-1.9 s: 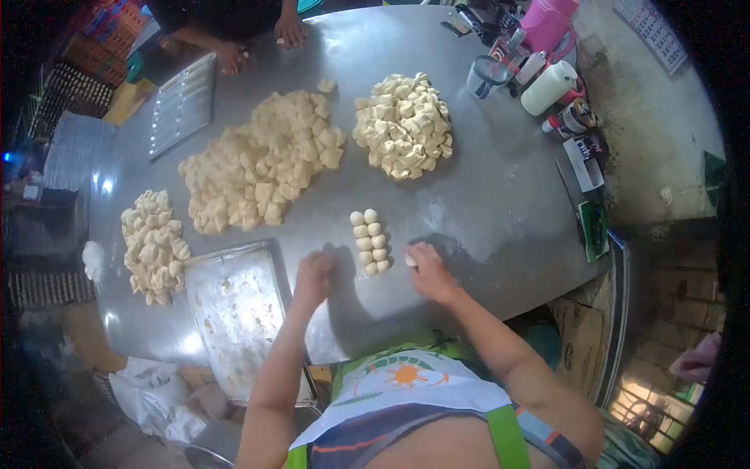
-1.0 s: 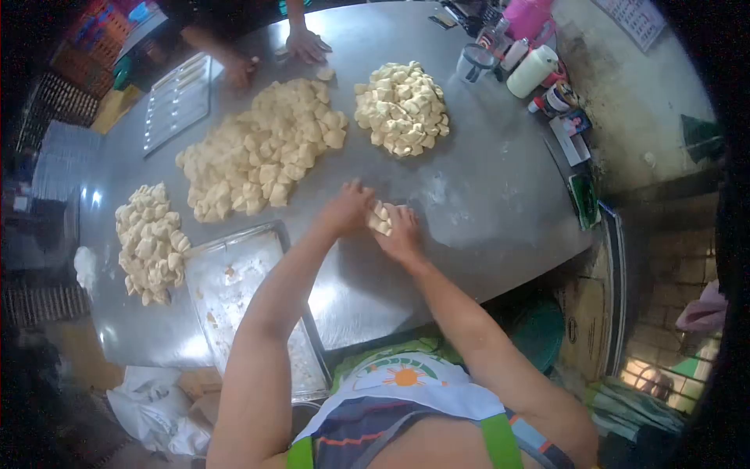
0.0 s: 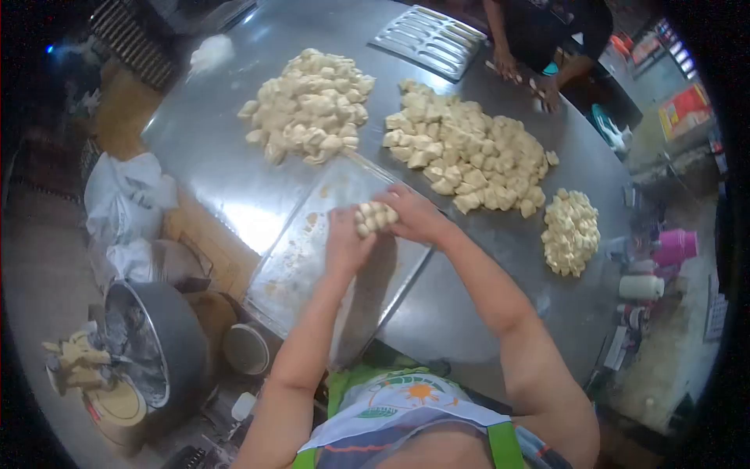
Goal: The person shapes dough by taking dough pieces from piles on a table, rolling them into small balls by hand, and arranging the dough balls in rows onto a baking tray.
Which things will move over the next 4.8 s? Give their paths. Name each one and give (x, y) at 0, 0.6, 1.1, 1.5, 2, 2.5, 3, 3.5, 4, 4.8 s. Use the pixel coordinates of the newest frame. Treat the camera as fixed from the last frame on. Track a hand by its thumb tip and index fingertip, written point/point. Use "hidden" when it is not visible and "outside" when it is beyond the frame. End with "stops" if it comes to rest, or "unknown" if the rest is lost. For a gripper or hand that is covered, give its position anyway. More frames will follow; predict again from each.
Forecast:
double row of dough balls: (375, 217) (328, 182) stops
small dough ball: hidden hidden hidden hidden hidden (453, 286) (488, 282) hidden hidden hidden
small dough ball: hidden hidden hidden hidden (594, 244) (597, 272) (598, 303) hidden hidden hidden
left hand: (372, 231)/(362, 208) (326, 211)/(306, 186) (396, 261)/(379, 227) (477, 294)/(482, 276) (563, 231)/(570, 221) (461, 305)/(460, 297) (499, 299)/(502, 291) (501, 273)/(504, 264) (490, 265)/(494, 259) (466, 279)/(471, 270)
right hand: (390, 224)/(381, 198) (350, 173)/(331, 152) (461, 253)/(467, 235) (534, 289)/(536, 285) (593, 244)/(596, 239) (497, 358)/(501, 354) (581, 318)/(590, 319) (519, 296)/(526, 286) (519, 284)/(522, 277) (508, 307)/(513, 295)

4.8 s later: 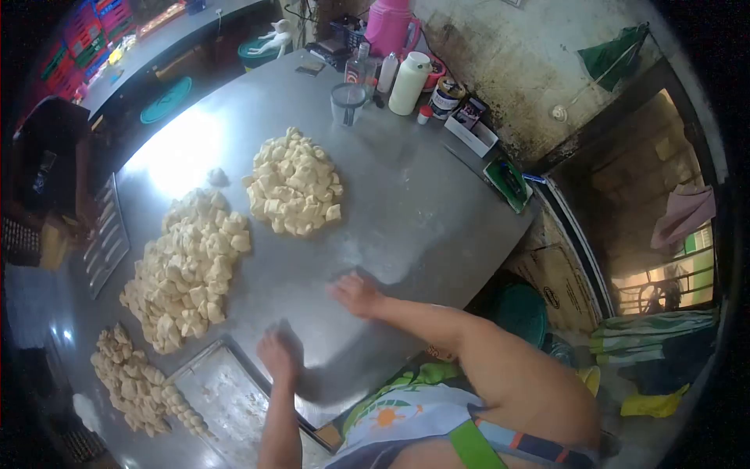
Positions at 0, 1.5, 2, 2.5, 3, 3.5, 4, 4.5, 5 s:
small dough ball: hidden (325, 329) (328, 311) (328, 311) (322, 324) (317, 330) stops
small dough ball: hidden (330, 322) (331, 301) (332, 311) (333, 322) stops
small dough ball: hidden (331, 212) (344, 233) (336, 307) (345, 313) (354, 318) hidden hidden hidden
left hand: (285, 338)/(280, 329) (325, 333)/(316, 319) (288, 214)/(287, 198) (303, 305)/(302, 293) (325, 335)/(316, 320) (316, 346)/(302, 339) (294, 332)/(291, 331) (290, 325)/(287, 323) (286, 326)/(283, 322)
right hand: (333, 300)/(322, 290) (330, 320)/(324, 309) (341, 233)/(342, 230) (333, 306)/(332, 299) (337, 324)/(329, 311) (348, 325)/(344, 312) (343, 300)/(339, 289) (340, 297)/(334, 287) (334, 286)/(335, 285)

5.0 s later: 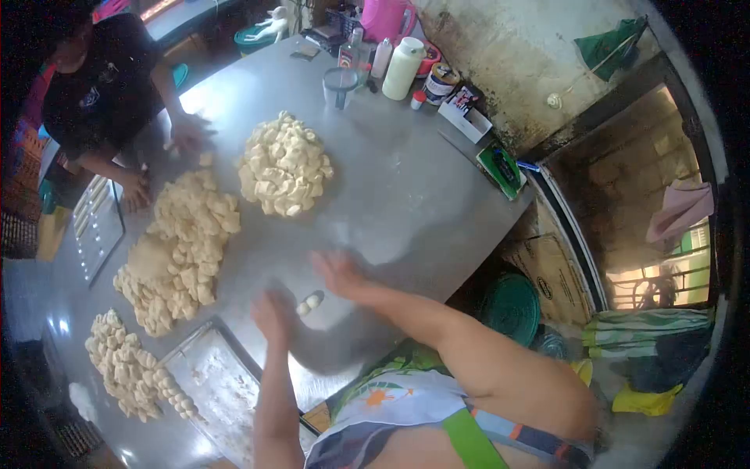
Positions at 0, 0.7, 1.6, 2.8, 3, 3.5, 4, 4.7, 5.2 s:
small dough ball: hidden (344, 279) (306, 292) (311, 297) stops
left hand: (275, 307)/(272, 304) (275, 319)/(274, 310) (303, 323)/(285, 296) (285, 273)/(280, 262) (299, 204)/(296, 194) (245, 298)/(248, 296) (272, 307)/(266, 299) (285, 319)/(281, 316) (282, 322)/(278, 317)
right hand: (322, 267)/(323, 266) (339, 278)/(335, 271) (313, 293)/(305, 282) (458, 308)/(457, 300) (380, 243)/(381, 239) (301, 226)/(299, 217) (351, 273)/(352, 264) (337, 299)/(333, 291) (334, 293)/(330, 286)

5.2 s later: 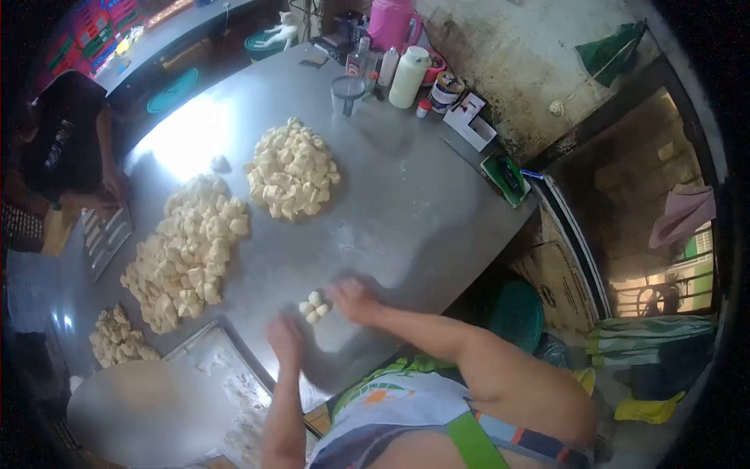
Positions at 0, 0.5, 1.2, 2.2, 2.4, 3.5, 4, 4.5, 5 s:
small dough ball: hidden hidden (281, 315) (299, 298) stops
small dough ball: hidden hidden (336, 281) (310, 290) stops
small dough ball: hidden hidden hidden (254, 229) hidden hidden hidden (273, 292) (291, 286)
small dough ball: hidden hidden hidden (355, 260) hidden hidden hidden (321, 268) (301, 280)
left hand: (286, 324)/(283, 318) (290, 325)/(289, 321) (283, 320)/(279, 312) (242, 237)/(245, 226) (286, 340)/(286, 340) (272, 327)/(267, 319) (264, 310)/(259, 307) (278, 296)/(272, 291) (257, 211)/(255, 199)
right hand: (339, 296)/(335, 290) (337, 291)/(335, 286) (334, 285)/(332, 275) (361, 261)/(359, 254) (392, 310)/(395, 302) (351, 283)/(347, 276) (343, 268)/(343, 262) (322, 276)/(319, 265) (282, 195)/(282, 190)

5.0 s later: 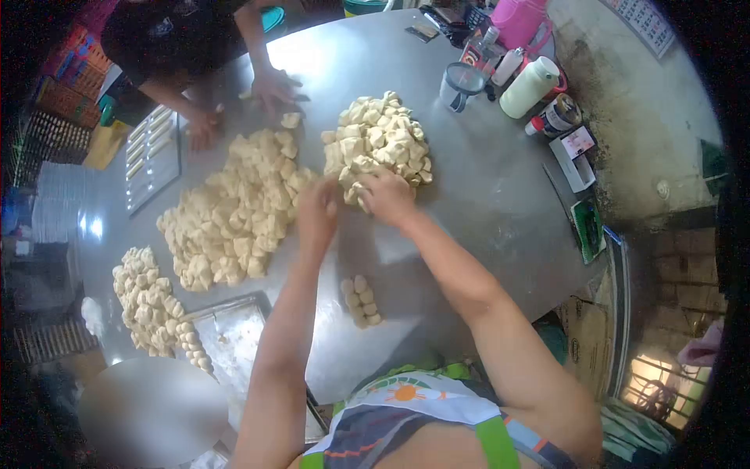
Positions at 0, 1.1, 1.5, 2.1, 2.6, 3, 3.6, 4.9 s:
small dough ball: (364, 190) hidden hidden hidden hidden (359, 262) (357, 271) (357, 271)
left hand: (331, 197)/(332, 183) (335, 324)/(333, 314) (323, 303)/(321, 298) (336, 322)/(335, 316) (316, 295)/(313, 295) (333, 274)/(326, 262) (353, 192)/(344, 188) (333, 319)/(332, 309)
right hand: (365, 186)/(366, 179) (405, 319)/(405, 310) (399, 286)/(400, 280) (398, 306)/(396, 296) (392, 288)/(394, 281) (362, 272)/(359, 258) (382, 189)/(385, 181) (404, 303)/(403, 296)

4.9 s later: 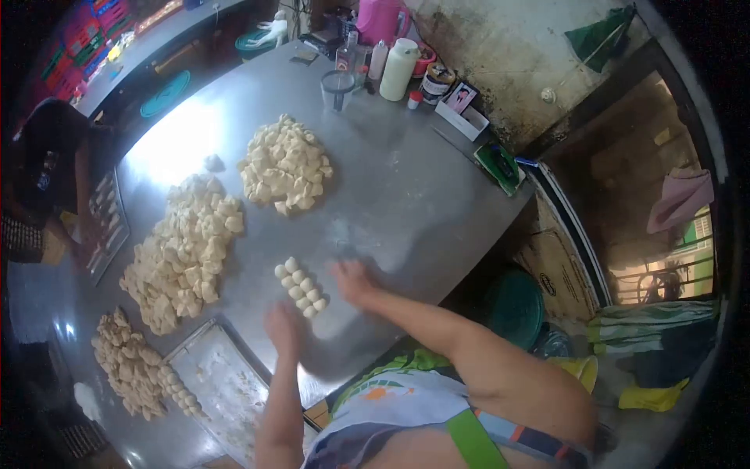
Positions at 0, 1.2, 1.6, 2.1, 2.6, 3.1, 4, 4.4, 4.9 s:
double row of dough balls: hidden hidden (296, 282) (300, 292) (286, 295) (193, 385) stops
small dough ball: hidden (259, 300) (275, 260) hidden hidden hidden hidden hidden hidden
small dough ball: hidden (334, 269) (284, 253) hidden hidden hidden hidden hidden hidden
left hand: (286, 316)/(282, 308) (265, 296)/(260, 289) (275, 268)/(271, 243) (290, 308)/(280, 277) (282, 313)/(268, 293) (208, 395)/(189, 397) (204, 391)/(193, 397) (228, 343)/(208, 341) (269, 197)/(263, 186)
right hand: (340, 278)/(338, 274) (331, 271)/(326, 257) (296, 275)/(305, 248) (311, 304)/(296, 277) (300, 301)/(282, 282) (198, 374)/(179, 376) (262, 338)/(245, 332) (327, 283)/(322, 272) (277, 177)/(278, 171)

